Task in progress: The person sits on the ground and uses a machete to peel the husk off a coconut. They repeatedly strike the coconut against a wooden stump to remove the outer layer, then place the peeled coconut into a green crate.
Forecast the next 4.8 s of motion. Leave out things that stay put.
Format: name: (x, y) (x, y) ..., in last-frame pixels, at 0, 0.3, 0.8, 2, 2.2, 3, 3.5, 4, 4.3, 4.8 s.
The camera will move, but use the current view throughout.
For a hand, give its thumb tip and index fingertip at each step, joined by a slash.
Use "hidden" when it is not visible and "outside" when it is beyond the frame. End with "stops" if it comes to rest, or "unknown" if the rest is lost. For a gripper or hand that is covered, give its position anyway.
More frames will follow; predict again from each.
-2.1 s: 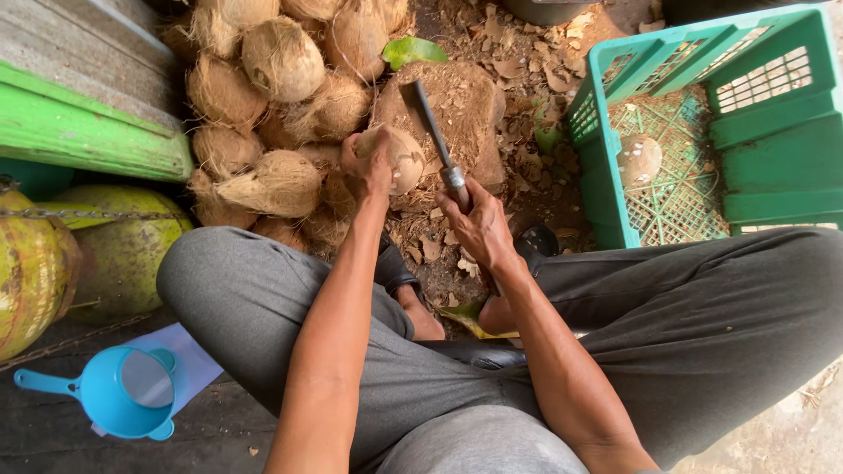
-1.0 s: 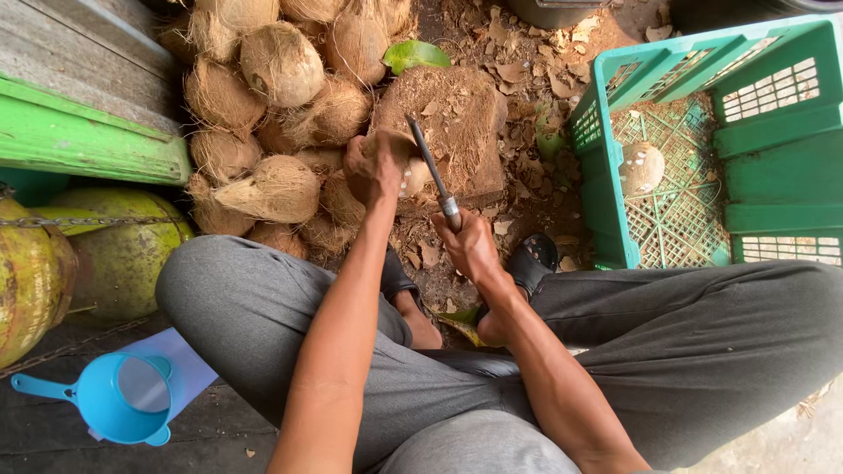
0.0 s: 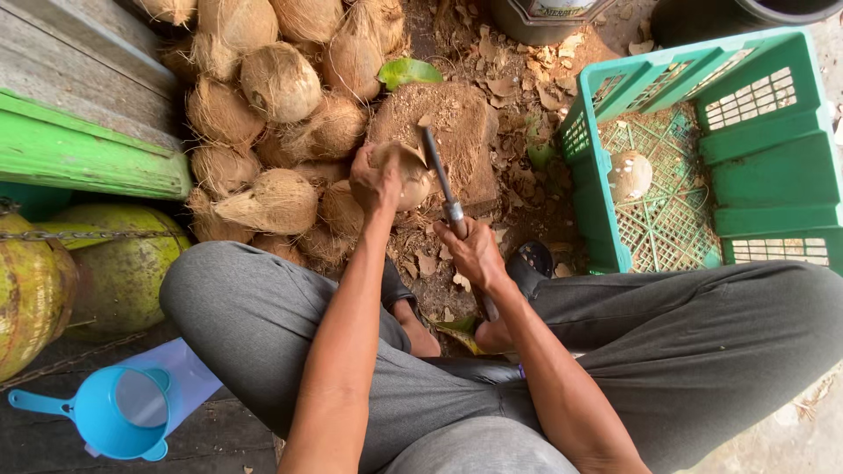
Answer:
machete with wooden handle: (449, 201) (490, 185) (443, 199) (470, 175) (443, 198) (441, 195) (454, 196) (447, 190) (471, 182) (471, 198)
left hand: (391, 143)/(374, 145) (381, 137)/(378, 150) (380, 135)/(377, 151) (373, 142)/(372, 158) (374, 143)/(374, 157) (384, 137)/(377, 150) (386, 148)/(373, 157) (389, 144)/(375, 146) (372, 144)/(374, 159) (374, 146)/(371, 156)
right hand: (439, 223)/(454, 241) (456, 209)/(453, 225) (440, 217)/(453, 241) (447, 211)/(457, 219) (432, 218)/(448, 237) (439, 214)/(446, 230) (439, 215)/(452, 230) (436, 224)/(451, 242) (445, 208)/(459, 236) (443, 211)/(446, 231)

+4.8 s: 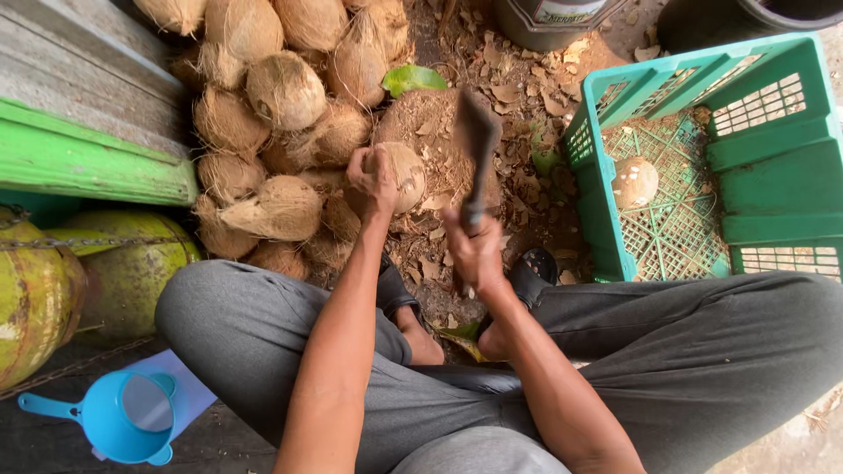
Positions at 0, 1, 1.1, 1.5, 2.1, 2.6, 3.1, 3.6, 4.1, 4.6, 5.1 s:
partly shelled coconut: (393, 178) (393, 171) (393, 173) (392, 169) (389, 179) (387, 169) (397, 171) (398, 164) (400, 160) (396, 171) (394, 174)
machete with wooden handle: (474, 195) (448, 201) (450, 195) (445, 198) (439, 213) (437, 202) (474, 175) (492, 163) (475, 173) (468, 177) (452, 192)
left hand: (377, 141)/(374, 152) (386, 150)/(370, 154) (390, 156)/(366, 153) (385, 141)/(365, 147) (377, 142)/(363, 149) (379, 140)/(364, 149) (408, 151)/(382, 135) (391, 129)/(385, 137) (395, 131)/(389, 138) (389, 145)/(380, 146) (386, 155)/(375, 154)
right hand: (447, 209)/(449, 228) (437, 224)/(450, 242) (438, 220)/(452, 237) (435, 218)/(450, 235) (426, 229)/(440, 248) (428, 229)/(441, 243) (462, 203)/(471, 217) (460, 197)/(465, 220) (451, 198)/(458, 220) (452, 207)/(461, 228) (438, 223)/(452, 243)

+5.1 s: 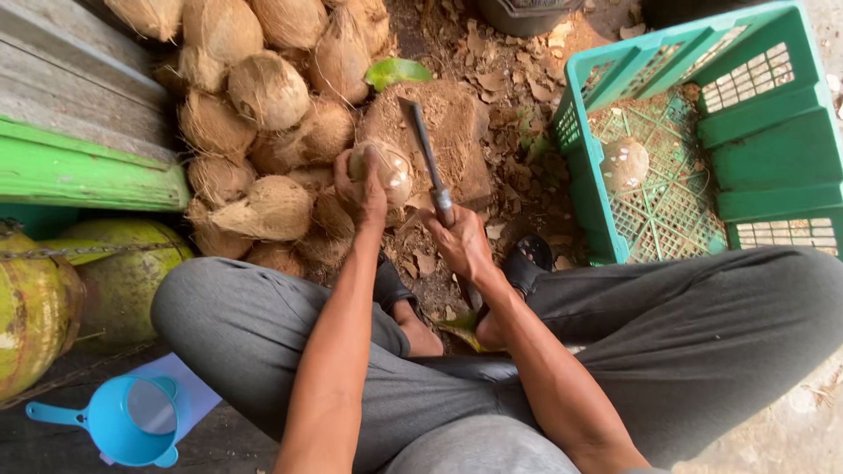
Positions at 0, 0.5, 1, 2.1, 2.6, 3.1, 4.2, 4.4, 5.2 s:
partly shelled coconut: (381, 174) (381, 176) (379, 177) (388, 165) (387, 162) (365, 160) (383, 186) (383, 170) (378, 168)
machete with wooden handle: (437, 187) (437, 193) (430, 203) (434, 183) (436, 179) (430, 194) (439, 207) (447, 176) (427, 196)
left hand: (371, 156)/(361, 156) (367, 153)/(355, 152) (371, 148)/(349, 157) (375, 127)/(374, 139) (383, 129)/(378, 140) (349, 129)/(352, 143) (371, 154)/(354, 154) (374, 156)/(353, 144) (381, 147)/(359, 148)

